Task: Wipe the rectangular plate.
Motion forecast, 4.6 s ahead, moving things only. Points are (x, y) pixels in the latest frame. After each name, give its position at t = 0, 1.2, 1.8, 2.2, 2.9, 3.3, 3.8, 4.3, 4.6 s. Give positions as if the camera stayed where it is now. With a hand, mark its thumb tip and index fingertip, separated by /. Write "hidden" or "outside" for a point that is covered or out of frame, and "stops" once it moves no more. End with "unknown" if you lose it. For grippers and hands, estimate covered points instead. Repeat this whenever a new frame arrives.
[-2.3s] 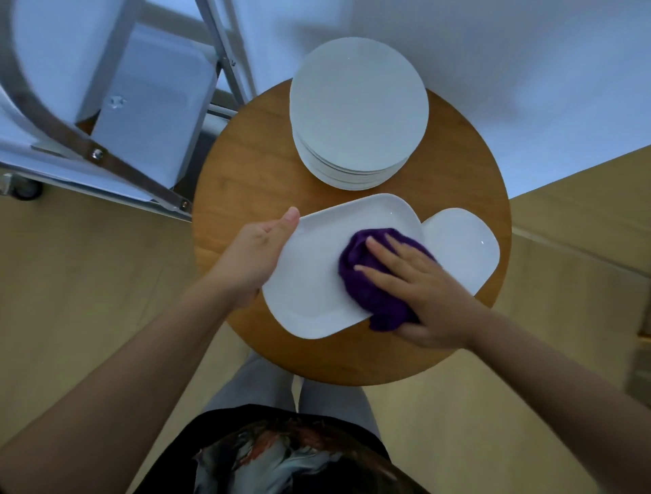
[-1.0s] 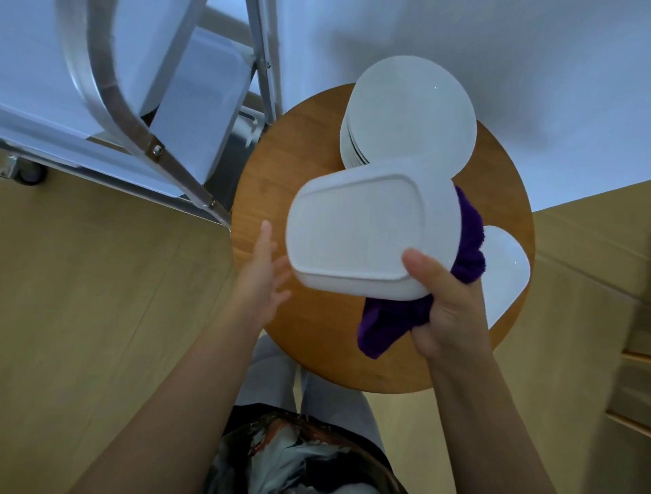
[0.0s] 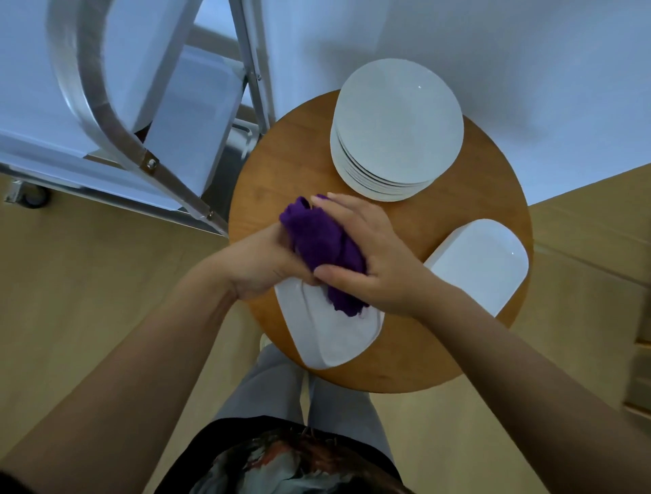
purple cloth: (325, 250) (401, 260) (354, 336) (374, 273) (422, 311) (423, 315) (513, 305) (545, 297) (545, 294)
white rectangular plate: (328, 306) (347, 278) (347, 252) (341, 241) (336, 280) (326, 271) (294, 271) stops
white rectangular plate: (480, 267) (480, 267) (480, 267) (480, 267) (480, 267) (480, 267) (480, 267) (525, 265) (535, 261)
left hand: (329, 288)/(347, 246) (325, 249)/(344, 246) (313, 252)/(326, 250) (317, 240)/(324, 233) (321, 331)/(340, 310) (311, 306)/(328, 285) (440, 291)/(415, 301) (422, 281)/(422, 298) (444, 247)/(440, 252)
right hand: (311, 263)/(309, 192) (389, 235)/(403, 214) (353, 337)/(339, 334) (355, 281)/(375, 253) (435, 297)/(425, 302) (432, 301)/(425, 306) (522, 297)/(519, 296) (559, 290)/(555, 298) (555, 286)/(558, 293)

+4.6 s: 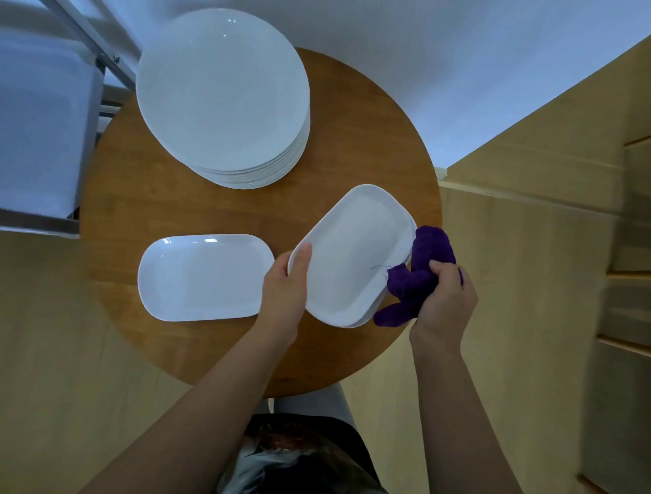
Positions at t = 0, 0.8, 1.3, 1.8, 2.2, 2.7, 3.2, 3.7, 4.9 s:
purple cloth: (417, 275) (358, 231) (221, 312) (253, 323) (178, 323) (218, 346) (209, 278) (160, 366) (132, 273)
white rectangular plate: (353, 255) (293, 277) (215, 266) (166, 315) (128, 278) (135, 321) (121, 343) (145, 294) (118, 337)
left hand: (304, 237)/(309, 241) (243, 245)/(263, 262) (153, 241)/(188, 267) (132, 230)/(162, 261) (130, 284)/(150, 274) (126, 275)/(147, 267) (137, 272)/(154, 278) (112, 226)/(161, 243) (113, 259)/(143, 269)
right hand: (429, 264)/(429, 273) (302, 212)/(327, 176) (164, 357)/(162, 293) (253, 356)/(234, 314) (167, 334)/(179, 309) (233, 406)/(197, 342) (224, 331)/(178, 264) (148, 403)/(126, 348) (74, 280)/(80, 225)

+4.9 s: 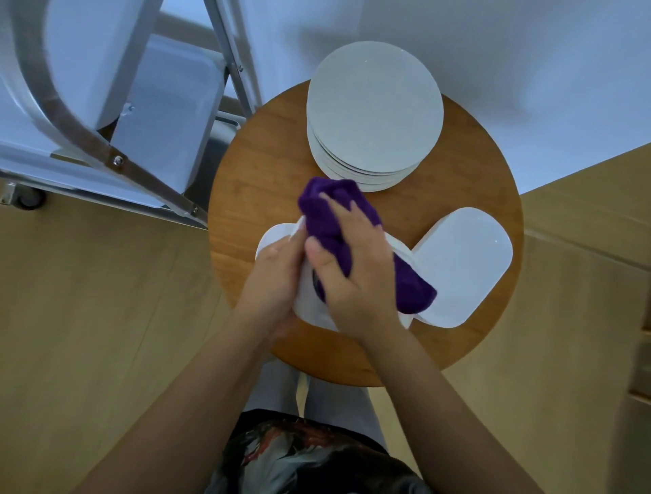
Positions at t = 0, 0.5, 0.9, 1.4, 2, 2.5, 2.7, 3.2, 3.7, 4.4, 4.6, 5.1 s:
purple cloth: (351, 234) (386, 270) (352, 250) (415, 323) (392, 345) (423, 316) (418, 286) (388, 294) (401, 292) (511, 292) (510, 285) (511, 280)
white rectangular plate: (346, 280) (320, 241) (324, 305) (316, 255) (332, 280) (336, 293) (324, 283) (314, 266) (314, 265) (285, 263) stops
white rectangular plate: (462, 265) (462, 265) (462, 265) (462, 265) (462, 265) (462, 265) (462, 265) (462, 265) (462, 265) (462, 265) (473, 262) (489, 253)
left hand: (319, 223)/(337, 235) (259, 198)/(299, 203) (327, 232)/(350, 256) (217, 189)/(269, 200) (271, 273)/(271, 307) (285, 231)/(275, 209) (252, 246)/(256, 270) (263, 253)/(262, 243) (269, 256)/(253, 241) (404, 268)/(390, 276) (401, 269)/(394, 281) (420, 254)/(415, 255)
right hand: (310, 232)/(315, 191) (366, 282)/(378, 252) (314, 260)/(340, 199) (415, 285)/(417, 277) (408, 276)/(387, 294) (409, 295)/(408, 279) (394, 288)/(413, 261) (371, 283)/(394, 263) (382, 279)/(411, 261) (498, 277)/(525, 268) (497, 267)/(525, 257) (513, 256)/(527, 249)

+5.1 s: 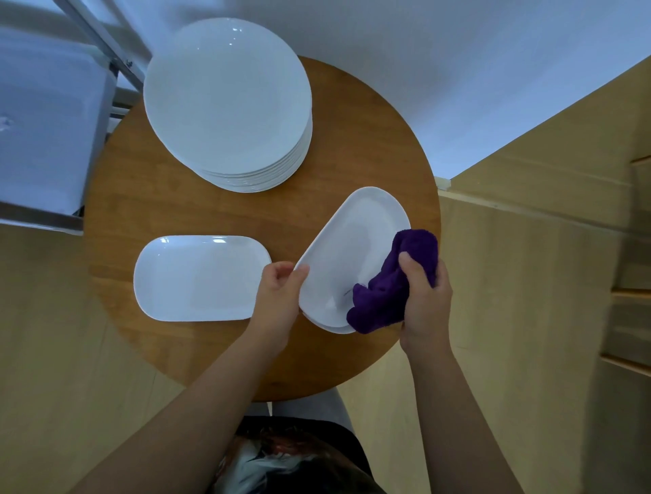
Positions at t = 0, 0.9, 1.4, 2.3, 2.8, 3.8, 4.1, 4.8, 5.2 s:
purple cloth: (397, 280) (215, 270) (220, 308) (107, 331) (215, 243) (181, 306) (119, 309) (203, 396) (205, 297)
white rectangular plate: (353, 257) (229, 246) (134, 308) (84, 316) (81, 315) (53, 283) (67, 280) (117, 318) (65, 304)
left hand: (305, 258)/(303, 259) (173, 225)/(216, 240) (108, 242)/(161, 271) (42, 245)/(126, 276) (80, 255)/(109, 269) (54, 238)/(68, 250) (96, 252)/(133, 241) (61, 265)/(140, 254) (88, 317)/(118, 246)
right hand: (397, 252)/(412, 243) (191, 280)/(199, 233) (215, 339)/(211, 303) (60, 336)/(60, 269) (188, 231)/(226, 176) (169, 308)/(189, 272) (71, 352)/(105, 252) (197, 301)/(227, 276) (185, 269)/(243, 234)

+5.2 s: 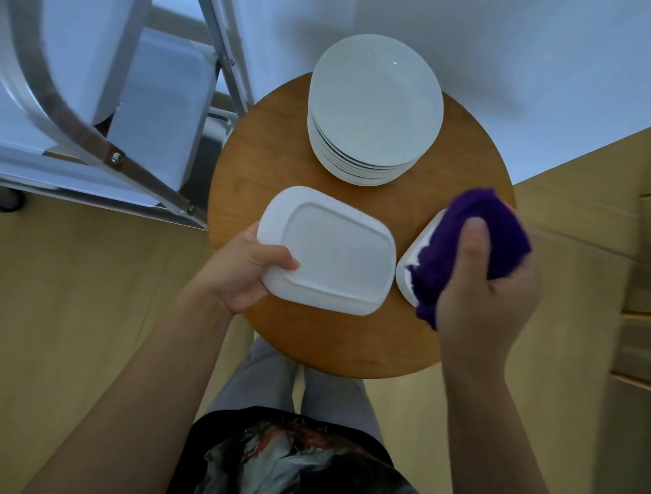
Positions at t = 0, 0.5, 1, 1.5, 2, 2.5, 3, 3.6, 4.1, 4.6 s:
purple cloth: (463, 250) (319, 233) (402, 272) (416, 300) (396, 260) (361, 349) (337, 284) (386, 317) (375, 335) (327, 248)
white rectangular plate: (327, 251) (341, 302) (333, 269) (340, 302) (361, 258) (340, 237) (339, 217) (359, 263) (343, 249) (339, 259)
left hand: (304, 270)/(310, 215) (316, 303)/(336, 262) (307, 292)/(315, 233) (293, 246)/(328, 255) (331, 240)/(347, 234) (303, 233)/(326, 230) (320, 220)/(338, 227) (352, 310)/(375, 272) (263, 231)/(284, 221) (282, 229)/(306, 226)
right hand: (474, 222)/(500, 202) (308, 233)/(312, 180) (404, 228)/(407, 228) (405, 253)/(411, 256) (383, 249)/(417, 220) (375, 340)/(358, 333) (332, 295)/(326, 276) (403, 252)/(403, 255) (385, 273)/(389, 268) (314, 253)/(326, 222)

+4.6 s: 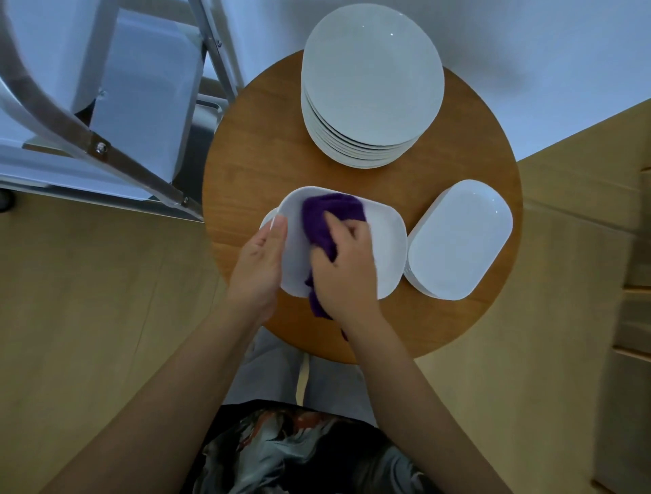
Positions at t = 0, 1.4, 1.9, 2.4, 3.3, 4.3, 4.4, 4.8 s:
purple cloth: (329, 234) (394, 282) (504, 265) (528, 265) (457, 247) (446, 228) (452, 235) (400, 270)
white rectangular plate: (341, 244) (313, 249) (291, 246) stops
white rectangular plate: (460, 239) (460, 239) (460, 239) (479, 230) (505, 225) (441, 242) (441, 243) (433, 213)
left hand: (281, 215)/(306, 211) (276, 243)/(240, 223) (414, 258)/(398, 272) (406, 258)/(403, 275) (425, 221)/(440, 235) (368, 224)/(383, 230) (369, 222)/(382, 229) (355, 208)/(368, 223)
right hand: (315, 239)/(326, 207) (395, 257)/(395, 256) (509, 251)/(514, 249) (530, 253)/(541, 254) (434, 267)/(433, 234) (463, 182)/(483, 168) (474, 189)/(483, 186) (414, 248)/(431, 256)

